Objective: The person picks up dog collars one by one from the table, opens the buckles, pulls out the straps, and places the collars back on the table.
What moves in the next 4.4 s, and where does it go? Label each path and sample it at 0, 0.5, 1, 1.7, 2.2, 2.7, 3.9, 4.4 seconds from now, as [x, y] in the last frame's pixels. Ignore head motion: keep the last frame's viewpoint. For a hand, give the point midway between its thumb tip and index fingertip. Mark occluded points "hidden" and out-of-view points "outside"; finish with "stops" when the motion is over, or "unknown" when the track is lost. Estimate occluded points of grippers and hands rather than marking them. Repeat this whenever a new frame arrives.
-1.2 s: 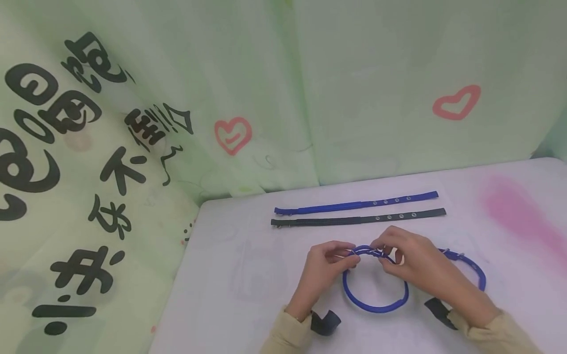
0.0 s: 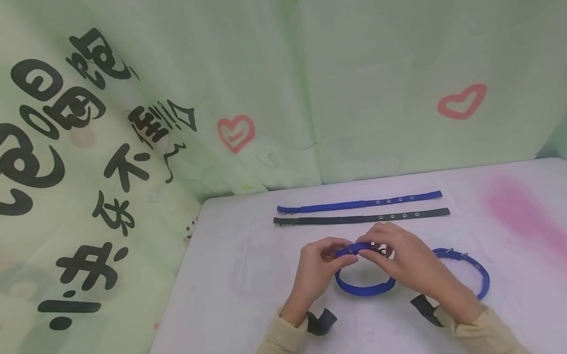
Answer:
left hand: [361, 247] [360, 248] [359, 247] [358, 247] [361, 250] [363, 250] [370, 255] [371, 253]
right hand: [364, 249] [366, 242] [366, 237] [365, 235] [369, 231] [369, 231] [365, 239] [368, 241]

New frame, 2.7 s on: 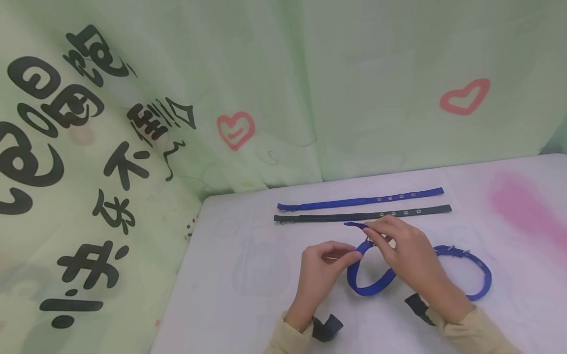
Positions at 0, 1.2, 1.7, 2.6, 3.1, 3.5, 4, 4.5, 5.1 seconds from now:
left hand: [364, 248] [371, 253] [372, 251] [372, 253] [373, 253] [375, 254] [372, 250] [375, 254] [375, 253]

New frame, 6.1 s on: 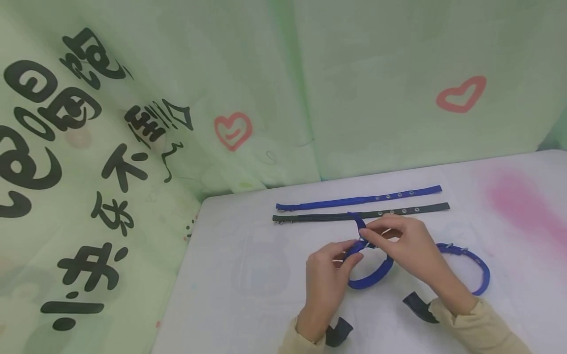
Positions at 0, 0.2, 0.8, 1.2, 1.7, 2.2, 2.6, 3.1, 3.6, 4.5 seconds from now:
blue dog collar: [369, 281] [372, 286] [369, 286] [367, 285] [367, 286] [366, 281] [366, 281] [369, 281] [379, 294] [384, 294]
left hand: [365, 244] [360, 242] [354, 238] [349, 236] [344, 236] [331, 230] [329, 228] [326, 228] [328, 229] [332, 228]
right hand: [367, 231] [368, 231] [373, 233] [376, 235] [381, 237] [392, 235] [395, 235] [406, 227] [405, 219] [338, 250]

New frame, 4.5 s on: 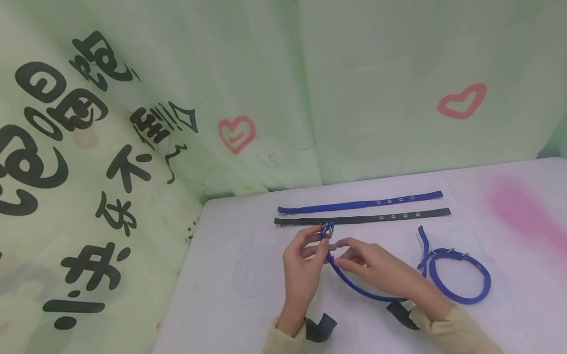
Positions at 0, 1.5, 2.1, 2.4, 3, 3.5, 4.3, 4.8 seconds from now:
blue dog collar: [385, 298] [391, 293] [397, 288] [394, 284] [371, 255] [361, 247] [353, 243] [350, 237]
left hand: [333, 231] [319, 229] [309, 228] [301, 227] [285, 225] [273, 225] [263, 226] [263, 228]
right hand: [339, 253] [342, 263] [350, 260] [356, 259] [375, 255] [397, 255] [429, 254] [444, 241]

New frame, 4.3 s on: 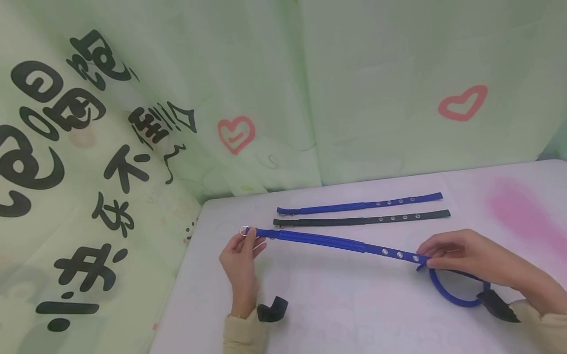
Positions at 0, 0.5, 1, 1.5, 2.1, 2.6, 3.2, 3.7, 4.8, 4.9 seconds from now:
blue dog collar: [353, 245] [350, 239] [353, 234] [359, 229] [365, 229] stops
left hand: [262, 227] [261, 229] [267, 229] [276, 229] [282, 228] [285, 230] [286, 230] [281, 228] [325, 230] [333, 233]
right hand: [429, 257] [443, 243] [448, 234] [449, 225] [447, 223] [447, 223] [450, 222] [452, 219] [459, 230] [460, 232]

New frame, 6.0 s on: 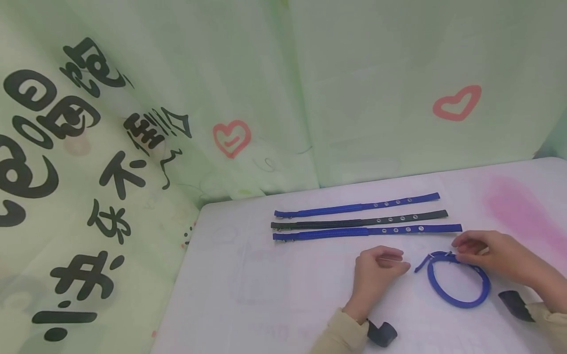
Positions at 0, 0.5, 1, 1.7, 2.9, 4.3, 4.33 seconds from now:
blue dog collar: [462, 304] [462, 304] [457, 303] [441, 297] [388, 298] [387, 309] [388, 310]
left hand: [412, 257] [432, 265] [432, 265] [416, 252] [375, 255] [372, 260] [372, 261]
right hand: [458, 251] [457, 255] [455, 256] [440, 247] [389, 252] [376, 247] [376, 246]

